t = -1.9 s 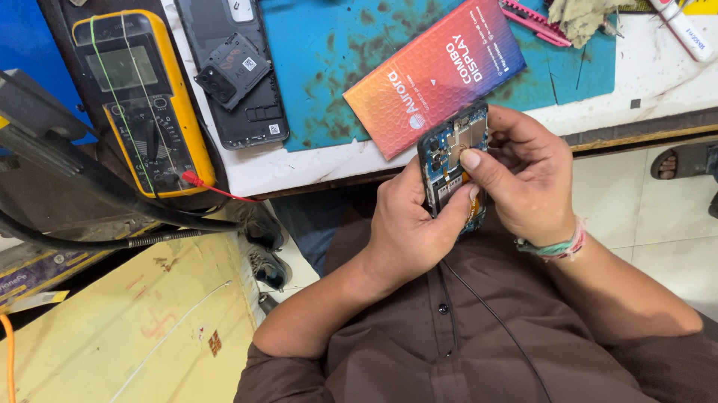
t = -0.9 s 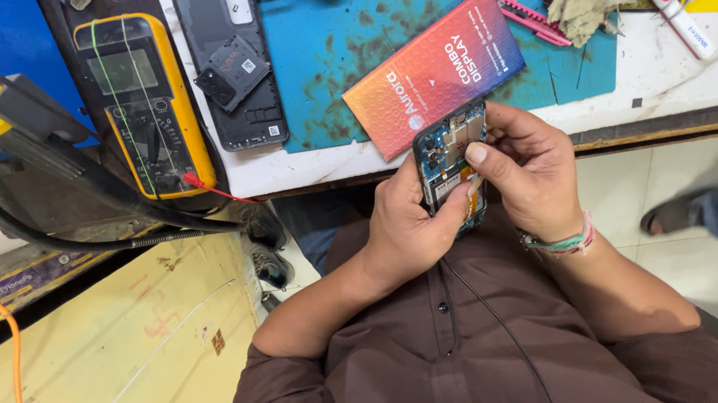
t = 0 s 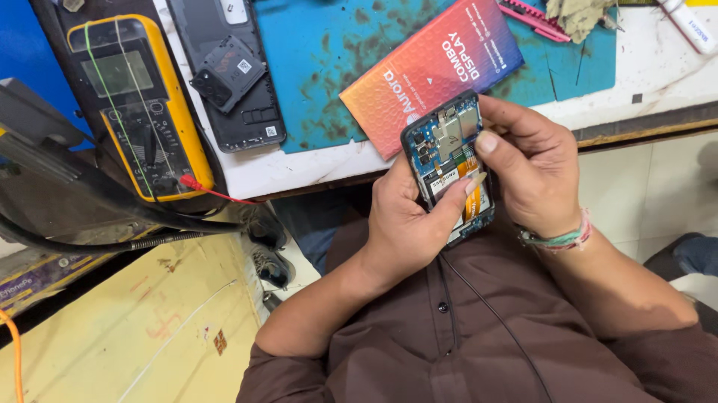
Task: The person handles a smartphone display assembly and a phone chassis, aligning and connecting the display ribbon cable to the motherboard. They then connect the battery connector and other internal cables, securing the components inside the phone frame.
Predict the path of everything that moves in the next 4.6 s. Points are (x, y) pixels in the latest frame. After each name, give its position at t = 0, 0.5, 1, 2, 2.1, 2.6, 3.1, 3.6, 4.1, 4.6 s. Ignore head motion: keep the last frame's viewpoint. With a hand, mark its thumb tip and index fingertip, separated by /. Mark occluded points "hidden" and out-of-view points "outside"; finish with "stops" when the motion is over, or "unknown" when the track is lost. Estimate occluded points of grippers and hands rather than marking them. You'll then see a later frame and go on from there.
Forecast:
opened black smartphone: (451, 168) (453, 169) (449, 171) (441, 144) (455, 145) (512, 220) (516, 235) (502, 213) (503, 240) (511, 248)
left hand: (469, 183)/(459, 146) (472, 187)/(464, 144) (467, 182)/(458, 146) (479, 195)/(457, 139) (493, 234)/(472, 155) (445, 195)/(461, 195) (455, 225)/(474, 217) (449, 222)/(460, 208) (472, 252)/(484, 235) (483, 259)/(491, 258)
right hand: (485, 141)/(477, 106) (477, 145)/(476, 104) (471, 145)/(470, 115) (504, 135)/(473, 126) (511, 137)/(487, 128) (525, 171)/(499, 177) (515, 184)/(490, 202) (530, 211)/(531, 179) (517, 222)/(526, 204) (505, 224)/(518, 204)

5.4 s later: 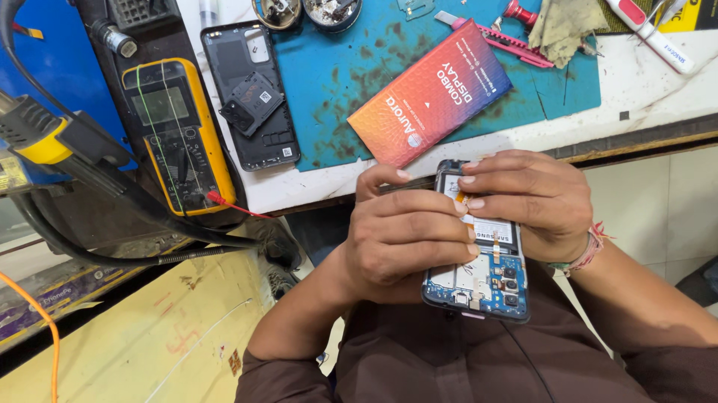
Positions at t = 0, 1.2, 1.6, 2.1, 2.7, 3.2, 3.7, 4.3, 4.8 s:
opened black smartphone: (479, 240) (439, 216) (439, 217) (434, 214) (434, 213) (436, 215) (437, 217) (436, 209) (427, 149)
left hand: (465, 263)/(472, 253) (432, 209)/(437, 197) (434, 210)/(438, 199) (431, 208)/(436, 195) (433, 207)/(434, 191) (435, 209)/(436, 193) (437, 209)/(438, 194) (434, 203)/(435, 187) (426, 136)/(423, 119)
right hand: (470, 224)/(474, 201) (475, 216)/(469, 213) (475, 216)/(469, 213) (471, 215)/(465, 210) (472, 213)/(465, 209) (474, 215)/(467, 210) (474, 215)/(468, 212) (473, 208)/(467, 207) (463, 140)/(457, 141)

